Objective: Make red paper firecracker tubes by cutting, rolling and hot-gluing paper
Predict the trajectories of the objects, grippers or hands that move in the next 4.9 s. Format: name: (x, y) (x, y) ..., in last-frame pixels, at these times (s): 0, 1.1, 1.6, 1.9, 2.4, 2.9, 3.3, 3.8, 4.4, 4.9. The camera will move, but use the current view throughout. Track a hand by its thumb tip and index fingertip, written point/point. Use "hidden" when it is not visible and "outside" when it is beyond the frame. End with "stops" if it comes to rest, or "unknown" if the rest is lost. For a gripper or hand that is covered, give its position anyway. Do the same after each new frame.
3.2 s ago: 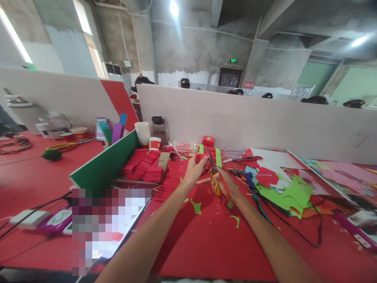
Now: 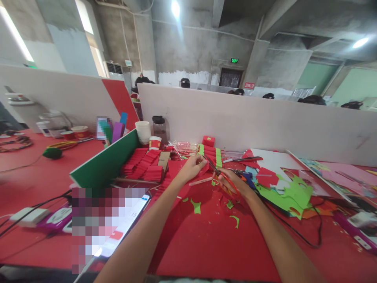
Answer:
scissors with red and yellow handles: (219, 173) (215, 172) (215, 171) (215, 172) (214, 172) (214, 172) (219, 169) (224, 166) (225, 166) (227, 166)
small red paper piece with gold print: (204, 165) (204, 165) (205, 165) (205, 165) (204, 165) (205, 165) (207, 167) (211, 169) (211, 168) (205, 163)
left hand: (209, 161)/(204, 167) (209, 160)/(203, 164) (208, 160)/(202, 164) (208, 159)/(202, 164) (207, 161)/(201, 165) (208, 163)/(201, 166) (209, 164)/(205, 168) (215, 170)/(211, 174) (214, 171)/(211, 173) (213, 166)/(207, 166)
right hand: (218, 177)/(217, 181) (215, 175)/(213, 179) (211, 176)/(214, 180) (211, 175)/(214, 179) (212, 174)/(214, 179) (211, 174)/(215, 181) (213, 173)/(213, 173) (215, 173)/(217, 167) (216, 172)/(218, 165) (217, 169)/(220, 164)

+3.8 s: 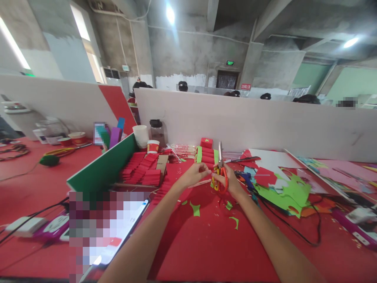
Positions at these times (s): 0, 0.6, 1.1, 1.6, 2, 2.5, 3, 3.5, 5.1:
small red paper piece with gold print: (209, 171) (209, 170) (203, 165) (207, 168) stops
left hand: (213, 172)/(209, 176) (212, 173)/(209, 175) (210, 167)/(205, 168) (212, 173)/(206, 177) (212, 173)/(208, 176) (211, 172)/(207, 176) (210, 173)/(206, 176) (209, 172)/(205, 177) (206, 167)/(203, 170)

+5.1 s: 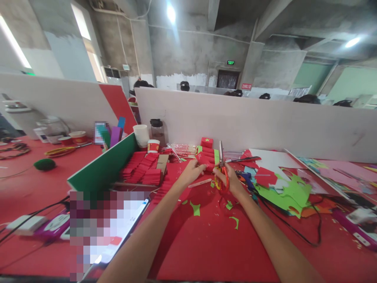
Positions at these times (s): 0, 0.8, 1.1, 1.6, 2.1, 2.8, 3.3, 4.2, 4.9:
scissors with red and yellow handles: (223, 167) (214, 174) stops
small red paper piece with gold print: (206, 165) (197, 155) (197, 155) (197, 155) (199, 154) stops
left hand: (206, 166)/(204, 170) (203, 161)/(199, 165) (204, 162)/(201, 165) (204, 162)/(202, 166) (205, 160)/(202, 165) (204, 159)/(201, 162) stops
right hand: (215, 171)/(216, 168) (210, 177)/(210, 178) stops

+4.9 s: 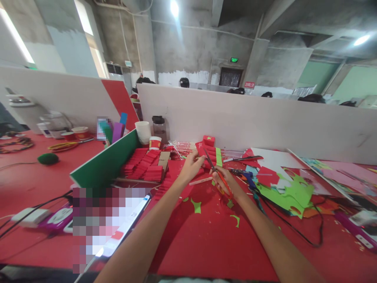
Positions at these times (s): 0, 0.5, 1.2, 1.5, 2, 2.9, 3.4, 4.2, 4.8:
scissors with red and yellow handles: (215, 171) (216, 171) (215, 172) (215, 172) (216, 171) (215, 170) (222, 167) stops
small red paper piece with gold print: (200, 149) (200, 153) (199, 153) (199, 153) (199, 155) (200, 159) (202, 160) (208, 166) (210, 166)
left hand: (207, 157)/(204, 160) (208, 157)/(206, 163) (207, 158)/(206, 167) (207, 158)/(206, 167) (208, 157)/(207, 164) (210, 157)/(209, 166) (212, 161)/(211, 167) (216, 172)/(216, 173) (213, 167)/(210, 172)
right hand: (212, 173)/(211, 176) (214, 171)/(210, 175) (216, 173)/(210, 175) (215, 172)/(211, 176) (215, 172)/(210, 174) (214, 171)/(213, 178) (216, 167)/(216, 170) (217, 168)/(220, 162) (214, 171)/(217, 164)

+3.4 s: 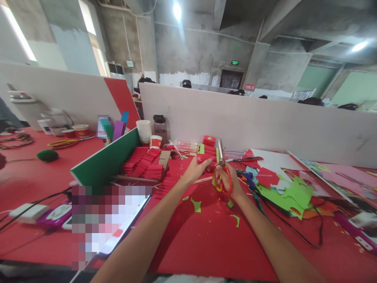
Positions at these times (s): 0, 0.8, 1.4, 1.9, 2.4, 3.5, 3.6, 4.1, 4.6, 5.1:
scissors with red and yellow handles: (223, 166) (226, 165) (224, 165) (227, 163) (228, 164) (215, 170) stops
small red paper piece with gold print: (203, 159) (209, 165) (210, 165) (211, 164) (212, 165) (206, 150) (206, 149) (207, 150) (208, 150) (211, 150)
left hand: (213, 160)/(212, 167) (216, 171)/(217, 172) (214, 166)/(211, 171) (216, 167)/(211, 171) (216, 167)/(212, 171) (208, 157)/(204, 160) stops
right hand: (217, 166)/(217, 169) (218, 167)/(221, 162) (214, 170)/(218, 164) (217, 168)/(221, 163) (219, 167)/(222, 163) (211, 172)/(208, 172) stops

